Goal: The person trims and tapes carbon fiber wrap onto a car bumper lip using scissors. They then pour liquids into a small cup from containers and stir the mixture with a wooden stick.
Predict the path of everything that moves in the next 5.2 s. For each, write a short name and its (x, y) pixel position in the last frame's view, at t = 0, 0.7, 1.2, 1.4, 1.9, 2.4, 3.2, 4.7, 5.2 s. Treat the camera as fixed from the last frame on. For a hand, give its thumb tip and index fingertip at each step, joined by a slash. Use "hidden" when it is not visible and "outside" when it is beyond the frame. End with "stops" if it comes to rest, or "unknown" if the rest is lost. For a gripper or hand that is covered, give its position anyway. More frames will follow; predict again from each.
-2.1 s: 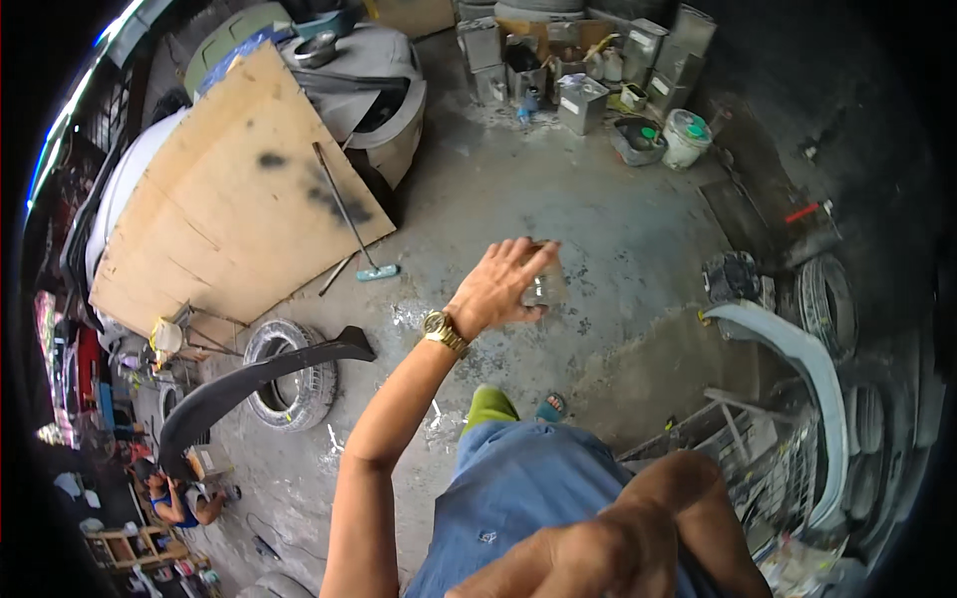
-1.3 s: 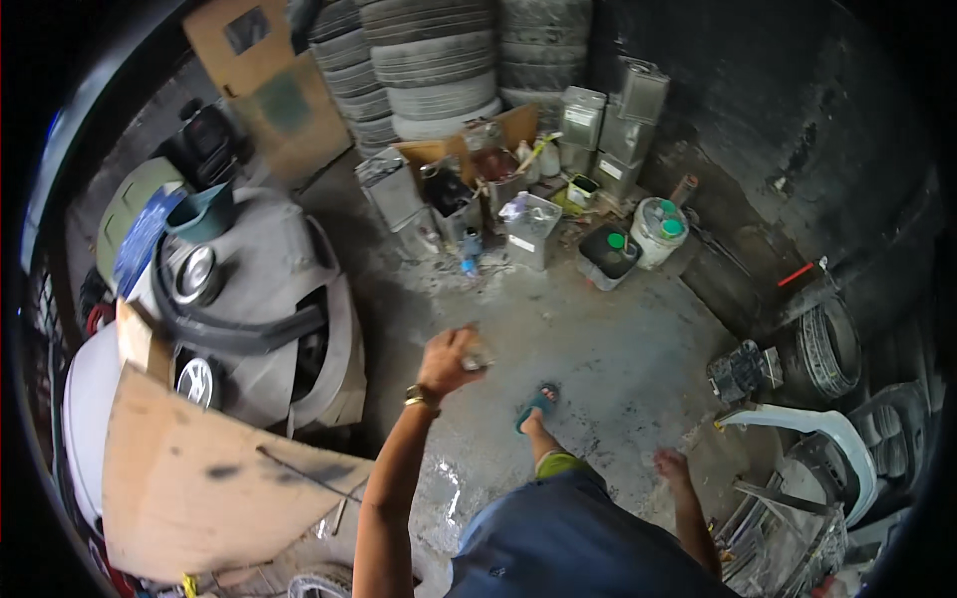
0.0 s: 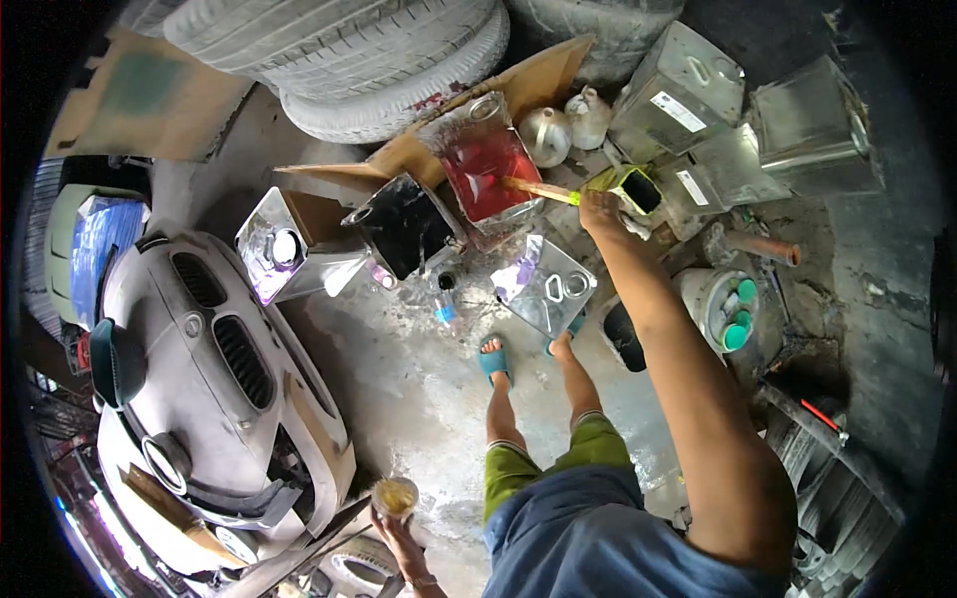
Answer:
small clear plastic cup: (395, 496) (439, 364) (457, 235) (461, 213) (485, 176) (474, 182) (473, 190) (457, 226) (687, 442)
plastic scoop with long wooden handle: (550, 191) (561, 197) (593, 209) (600, 192) (623, 176) (613, 180) (607, 176) hidden hidden
left hand: (384, 513)/(372, 498) (423, 387)/(413, 373) (457, 229)/(424, 239) (456, 211)/(422, 218) (477, 173)/(451, 171) (468, 177)/(442, 175) (466, 185)/(442, 186) (438, 258)/(439, 227) (700, 455)/(705, 431)
right hand: (585, 197)/(587, 199) (634, 260)/(647, 264) (699, 327)/(711, 331) (717, 333)/(728, 334) (738, 333)/(749, 334) (737, 334)/(749, 336) (742, 334)/(755, 332) (609, 315)/(610, 306) (520, 519)/(509, 516)

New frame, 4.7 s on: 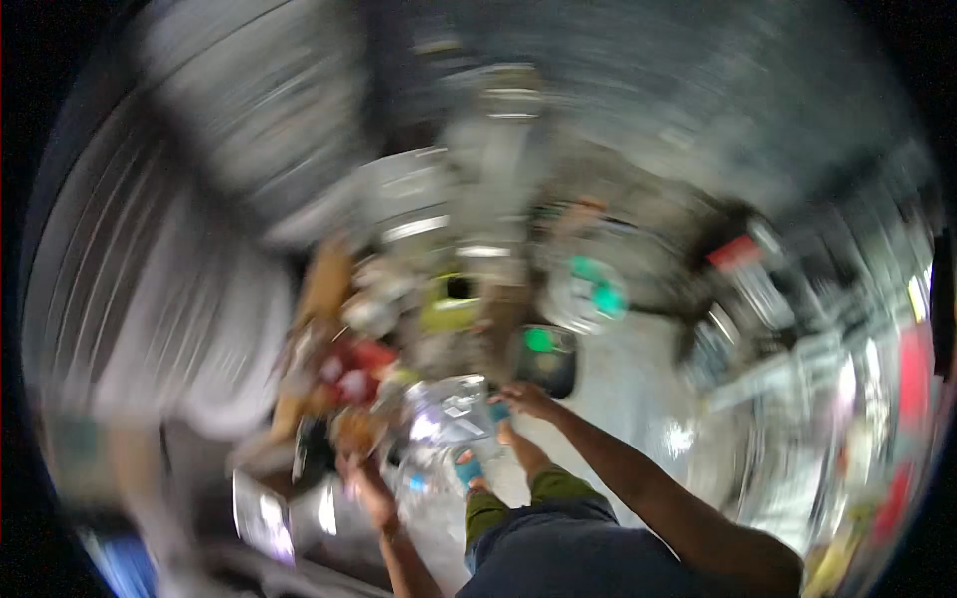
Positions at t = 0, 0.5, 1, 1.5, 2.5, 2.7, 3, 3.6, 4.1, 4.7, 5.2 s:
small clear plastic cup: (356, 432) (615, 421) (766, 482) (782, 558) (812, 577) (822, 561) (835, 541) (851, 512) (854, 503) (847, 508) (848, 497)
left hand: (360, 458)/(349, 439) (632, 419)/(627, 399) (769, 478)/(765, 473) (788, 552)/(784, 547) (817, 570)/(813, 566) (826, 558)/(822, 555) (838, 540)/(835, 535) (852, 514)/(849, 509) (856, 507)/(852, 503) (848, 512)/(844, 511) (851, 501)/(846, 498)
right hand: (499, 396)/(498, 388) (608, 556)/(599, 561) outside outside outside outside outside (824, 560)/(823, 559) (845, 509)/(844, 509) (870, 468)/(870, 464) (869, 462)/(868, 461)

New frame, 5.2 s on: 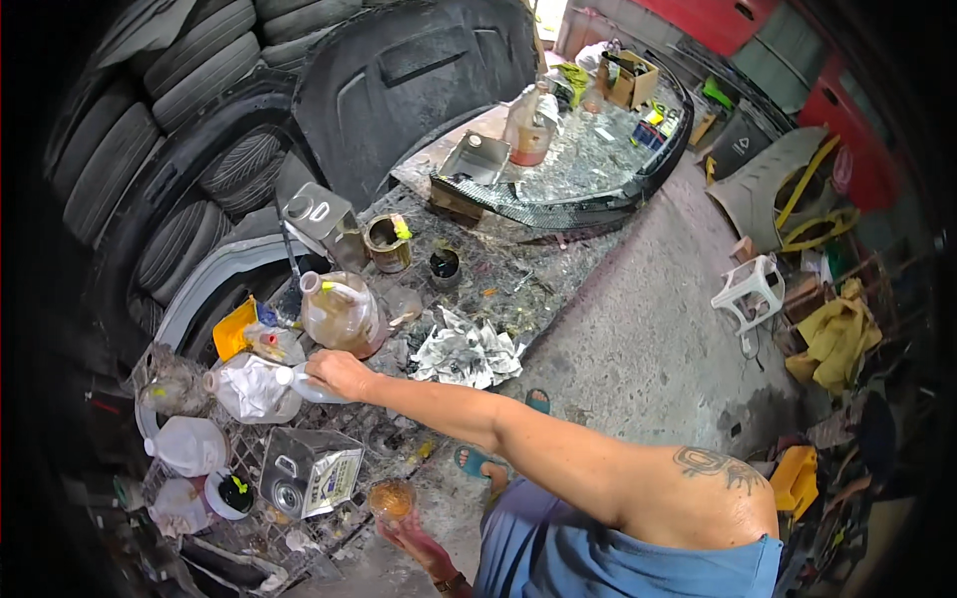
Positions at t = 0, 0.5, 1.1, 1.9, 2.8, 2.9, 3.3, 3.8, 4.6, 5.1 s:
small clear plastic cup: (392, 499) (401, 459) (441, 414) (444, 417) (448, 413) (441, 409) (380, 452) (394, 536) (431, 445) (567, 314)
white plastic bottle with yellow label: (318, 384) (394, 395) (529, 391) (535, 357) (525, 375) (518, 377) (414, 394) (317, 407) (327, 395) (327, 395)
left hand: (389, 521)/(376, 512) (397, 477)/(379, 462) (447, 425)/(406, 421) (452, 422)/(414, 424) (449, 424)/(413, 425) (442, 422)/(408, 423) (383, 476)/(358, 474) (396, 560)/(380, 551) (425, 461)/(395, 448) (563, 323)/(530, 314)
right hand: (311, 379)/(313, 373) (383, 379)/(382, 368) (496, 381)/(483, 373) (478, 398)/(474, 389) (469, 390)/(470, 383) (474, 384)/(480, 377) (384, 375)/(394, 359) (311, 401)/(316, 393) (569, 303)/(489, 338) (668, 301)/(637, 309)

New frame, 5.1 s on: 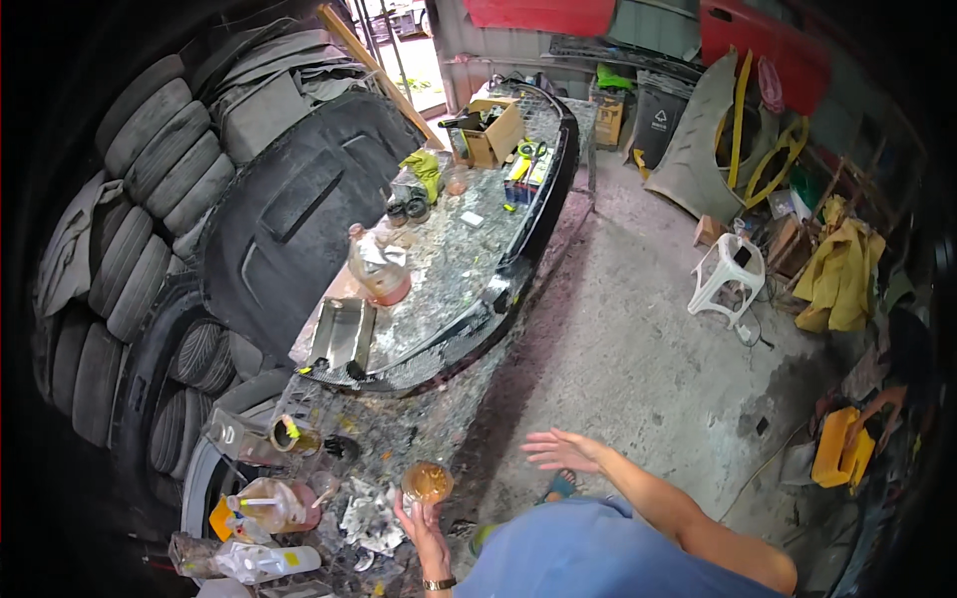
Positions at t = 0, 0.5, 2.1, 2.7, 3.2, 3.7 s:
small clear plastic cup: (428, 483) (524, 322) (460, 407) (464, 395) (457, 442) (410, 549)
white rag: (389, 251) (389, 251) (376, 276) (382, 262) stops
left hand: (413, 502)/(396, 490) (508, 327)/(491, 325) (472, 410)/(454, 432) (471, 406)/(455, 422) (467, 457)/(458, 471) (417, 563)/(407, 575)
right hand: (552, 426)/(526, 437) (627, 318)/(619, 323) (391, 261)/(395, 262) (393, 245)/(399, 251) (402, 215)/(401, 217) (328, 500)/(324, 489)

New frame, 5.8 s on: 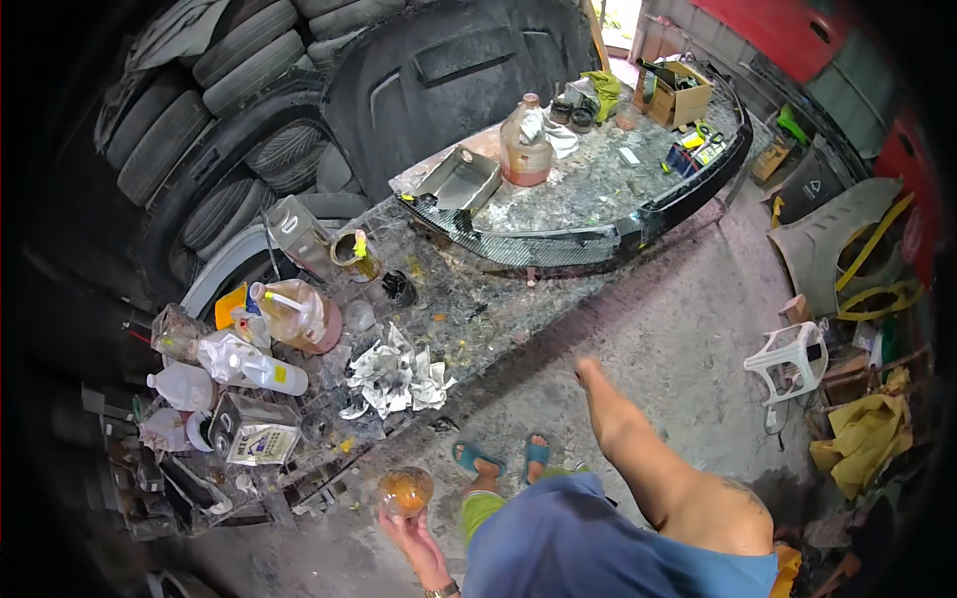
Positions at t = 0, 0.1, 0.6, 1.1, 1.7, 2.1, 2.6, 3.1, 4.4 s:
small clear plastic cup: (404, 492) (402, 508) (405, 517) (386, 564) (356, 572) (363, 564) (366, 580) (363, 553) (554, 417)
small wooden-handled brush (stirrer): hidden (538, 339) (588, 372) (465, 420) (440, 433) (438, 424) (391, 445) (400, 498) (576, 450)
left hand: (391, 519)/(379, 501) (394, 529)/(381, 513) (397, 544)/(382, 530) (378, 585)/(367, 570) (349, 586)/(339, 571) (354, 582)/(345, 564) (357, 595)/(349, 580) (359, 575)/(340, 560) (537, 436)/(517, 418)
right hand: (568, 350)/(566, 356) (543, 332)/(547, 344) (577, 356)/(580, 369) (460, 424)/(465, 431) (450, 426)/(451, 434) (457, 425)/(463, 434) (390, 458)/(400, 458) (430, 477)/(432, 476) (575, 438)/(582, 431)

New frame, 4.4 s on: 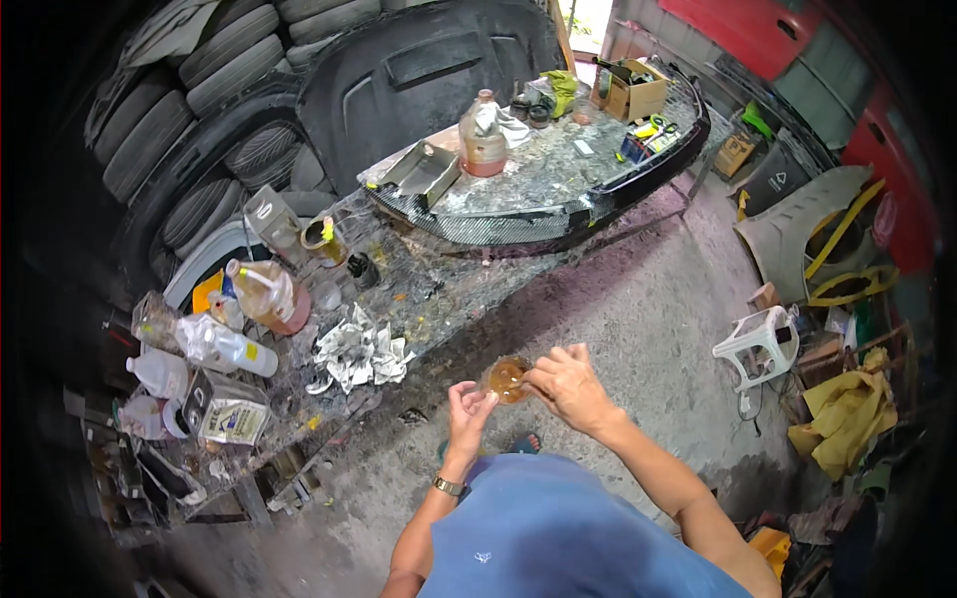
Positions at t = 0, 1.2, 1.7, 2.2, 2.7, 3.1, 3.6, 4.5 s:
small clear plastic cup: (508, 378) (539, 302) (551, 313) (564, 327) (585, 329) (601, 336) (599, 335) (594, 344)
small wooden-handled brush (stirrer): (519, 383) (531, 292) (548, 336) (562, 348) (585, 348) (604, 361) (596, 355) (602, 362)
left hand: (492, 394)/(474, 381) (523, 307)/(514, 291) (535, 323)/(521, 300) (551, 335)/(535, 316) (574, 336)/(556, 320) (593, 350)/(573, 323) (588, 345)/(566, 329) (588, 356)/(563, 340)
right hand: (524, 385)/(530, 380) (531, 322)/(537, 300) (589, 311)/(585, 313) (610, 320)/(611, 328) (616, 340)/(625, 336) (633, 340)/(636, 345) (648, 344)/(635, 341) (637, 351)/(641, 346)

